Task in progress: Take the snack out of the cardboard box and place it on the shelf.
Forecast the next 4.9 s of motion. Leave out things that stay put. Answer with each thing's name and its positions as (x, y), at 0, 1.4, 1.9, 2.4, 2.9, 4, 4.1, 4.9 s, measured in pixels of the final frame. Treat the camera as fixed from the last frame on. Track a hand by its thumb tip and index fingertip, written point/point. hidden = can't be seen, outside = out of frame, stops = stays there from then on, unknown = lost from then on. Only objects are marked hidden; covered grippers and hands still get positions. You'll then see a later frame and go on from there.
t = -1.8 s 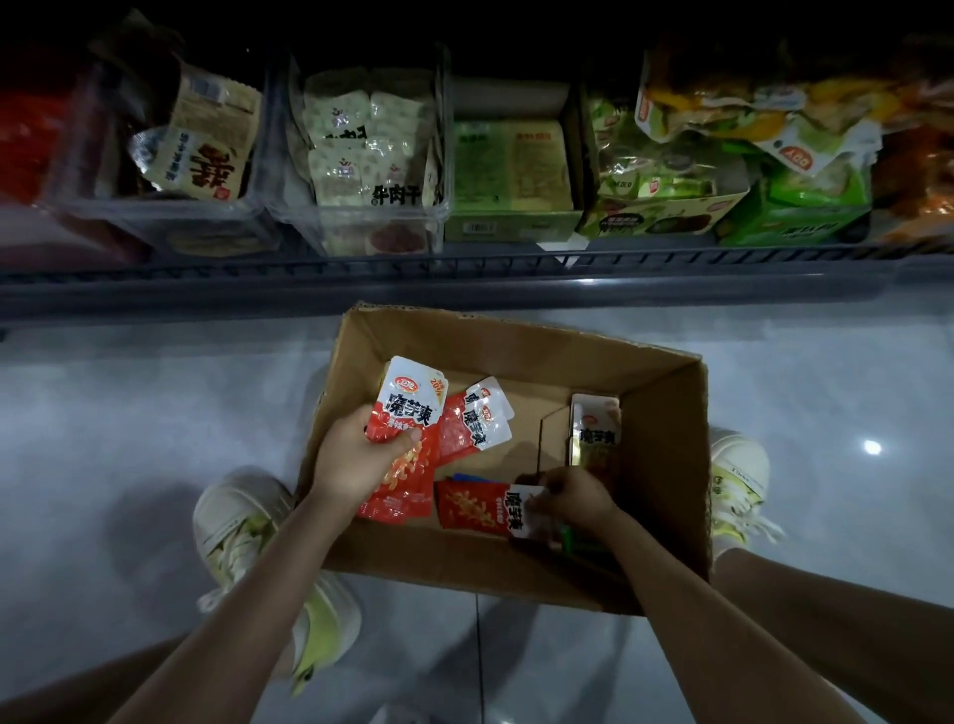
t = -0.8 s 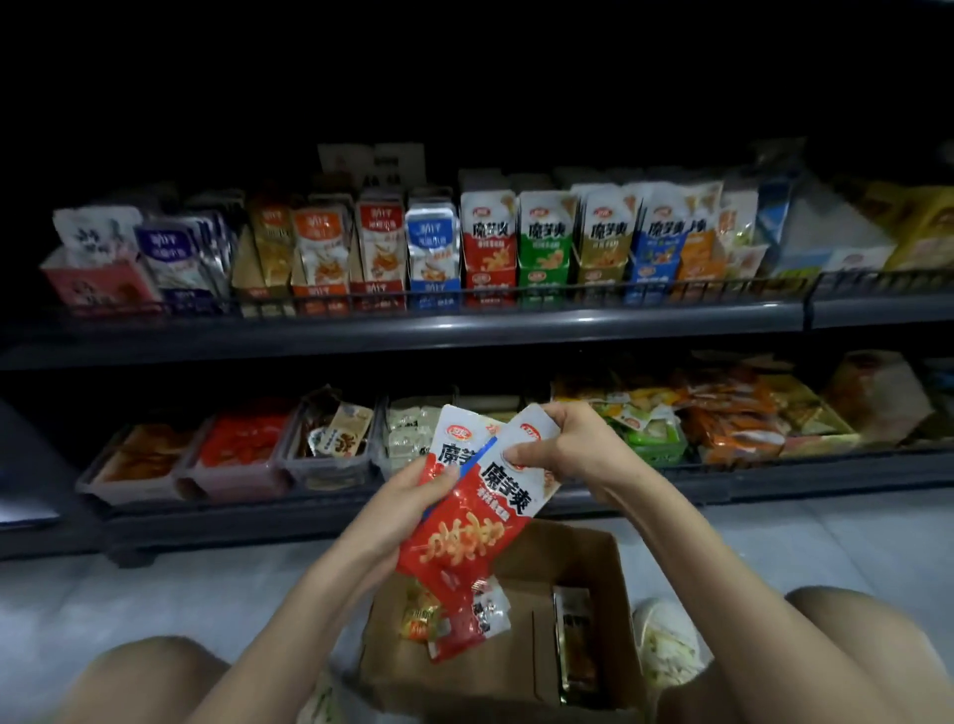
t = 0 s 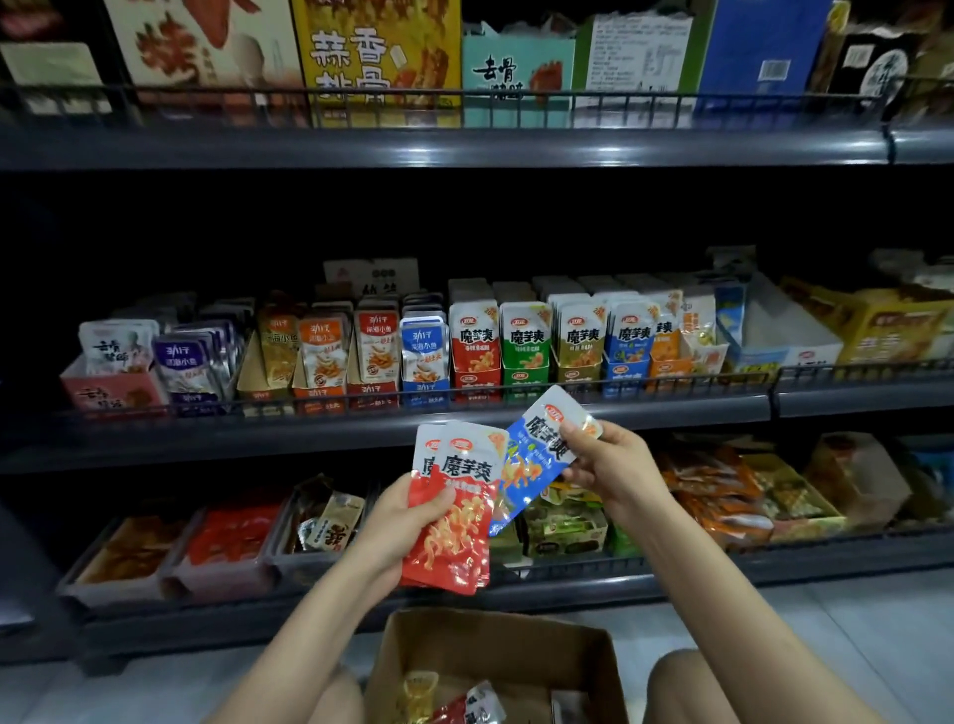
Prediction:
red konjac snack packet: (459, 508) (515, 356) (535, 359) (533, 392) (512, 334) (484, 319) (481, 321) (474, 340)
blue konjac snack packet: (534, 455) (647, 321) (629, 342) stops
left hand: (459, 491)/(454, 479) (515, 342)/(515, 335) (534, 346)/(535, 340) (533, 373)/(528, 358) (424, 377)/(408, 368) (383, 435)/(370, 388) (389, 432)/(371, 388) (381, 435)/(370, 390)
right hand: (557, 425)/(558, 434) (673, 297)/(683, 303) (637, 326)/(644, 315) (540, 386)/(540, 377) (511, 338)/(519, 319) (484, 324)/(494, 307) (481, 323)/(491, 307) (475, 346)/(485, 334)

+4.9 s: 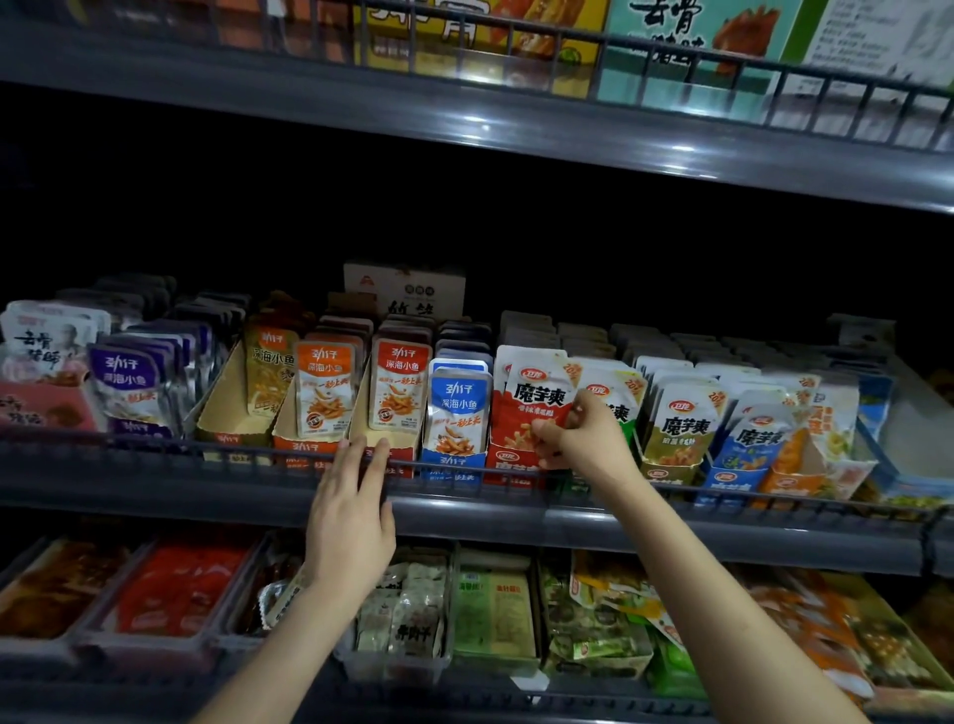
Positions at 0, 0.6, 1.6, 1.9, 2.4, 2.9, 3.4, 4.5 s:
left hand: (384, 514)/(377, 448) (379, 519)/(379, 448) (315, 696)/(314, 642) outside outside outside outside outside
right hand: (533, 416)/(548, 401) (524, 391)/(544, 355) (581, 659)/(574, 652) outside outside outside outside outside

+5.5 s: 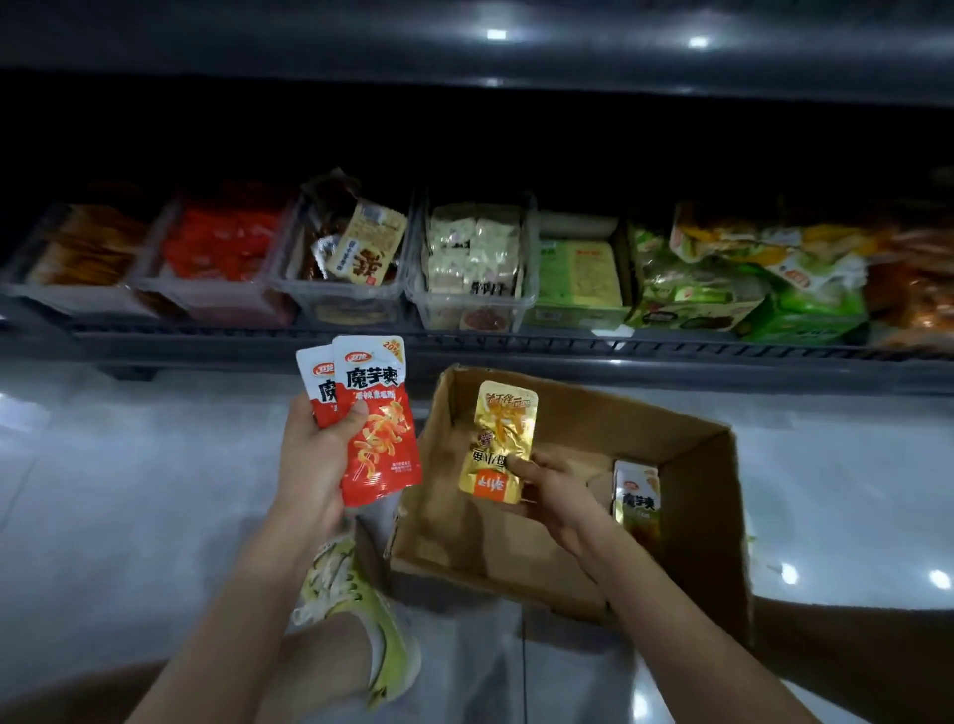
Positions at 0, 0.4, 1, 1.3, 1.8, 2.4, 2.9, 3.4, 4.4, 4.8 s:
pair of red konjac snack packets: (367, 418) (372, 378) (270, 46) outside outside outside outside outside outside outside
small gold fish snack packet: (498, 442) (583, 377) (676, 29) outside outside outside outside stops
left hand: (367, 399)/(348, 383) (366, 357)/(329, 306) outside outside outside outside outside outside outside outside
right hand: (505, 461)/(498, 454) (607, 419)/(591, 390) (755, 16)/(729, 26) outside outside outside outside outside outside outside

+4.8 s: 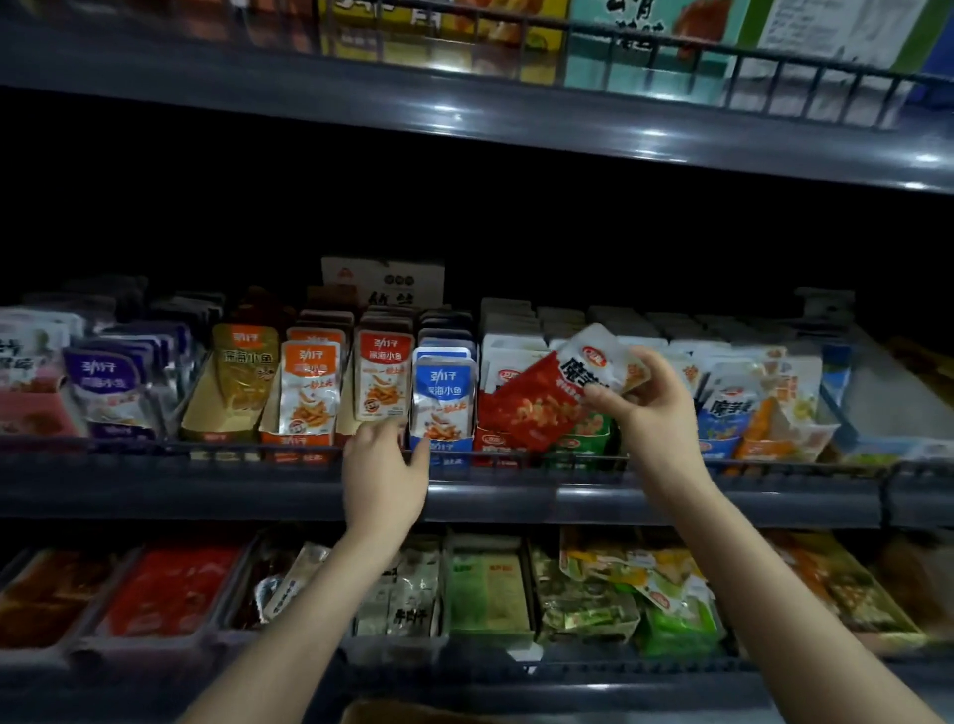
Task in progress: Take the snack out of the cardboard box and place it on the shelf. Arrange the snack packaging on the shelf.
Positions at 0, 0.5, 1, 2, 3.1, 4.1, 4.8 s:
pair of red konjac snack packets: (552, 391) (540, 388) (550, 386) (514, 398) stops
left hand: (424, 434)/(401, 417) (452, 432)/(422, 410) (504, 416)/(494, 406) (408, 427)/(389, 406) (345, 706)/(339, 693) outside outside
right hand: (586, 383)/(602, 355) (569, 386)/(585, 365) (568, 381)/(577, 349) (518, 391)/(522, 353) outside/(544, 708) outside outside

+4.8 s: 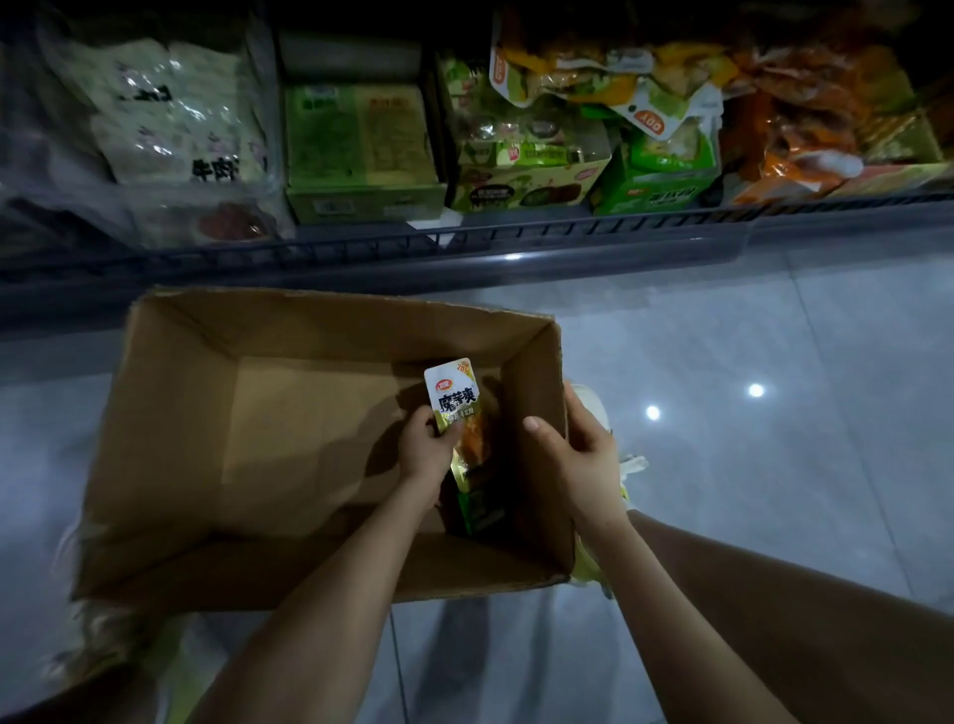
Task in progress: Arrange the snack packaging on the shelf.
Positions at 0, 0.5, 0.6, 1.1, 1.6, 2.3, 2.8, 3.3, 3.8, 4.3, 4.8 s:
gold and white konjac snack packets: (459, 412) (341, 403) (322, 403) outside hidden hidden hidden hidden hidden hidden hidden
green konjac snack packet: (479, 496) (388, 558) (378, 602) hidden hidden hidden hidden hidden hidden hidden hidden
left hand: (463, 423)/(455, 417) (330, 413)/(332, 393) (303, 417)/(309, 387) outside unknown
right hand: (528, 419)/(543, 378) (478, 408)/(494, 369) (394, 440)/(400, 393) outside unknown

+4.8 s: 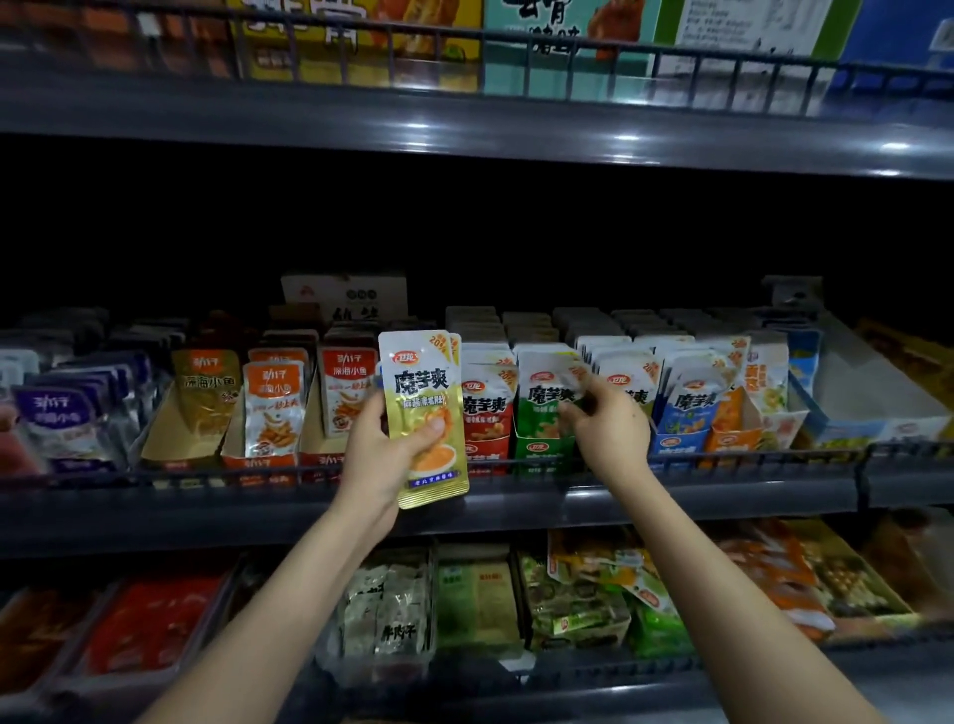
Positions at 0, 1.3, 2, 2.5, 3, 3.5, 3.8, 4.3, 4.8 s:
gold and white konjac snack packets: (425, 417) (675, 439) (673, 382) (650, 380) (647, 373) (630, 393) (644, 393) (626, 406) (630, 405)
green konjac snack packet: (546, 400) (577, 412) stops
left hand: (445, 425)/(424, 388) (602, 458)/(578, 412) (611, 407)/(612, 360) (632, 374)/(614, 359) (643, 334)/(617, 325) (602, 375)/(585, 366) (574, 364)/(556, 344) (530, 396)/(521, 359) (565, 374)/(542, 356)
right hand: (559, 399)/(570, 382) (692, 444)/(703, 424) (681, 392)/(695, 370) (669, 380)/(669, 361) (662, 374)/(664, 364) (647, 385)/(648, 381) (661, 396)/(673, 401) (644, 376)/(646, 384) (750, 393)/(745, 376)

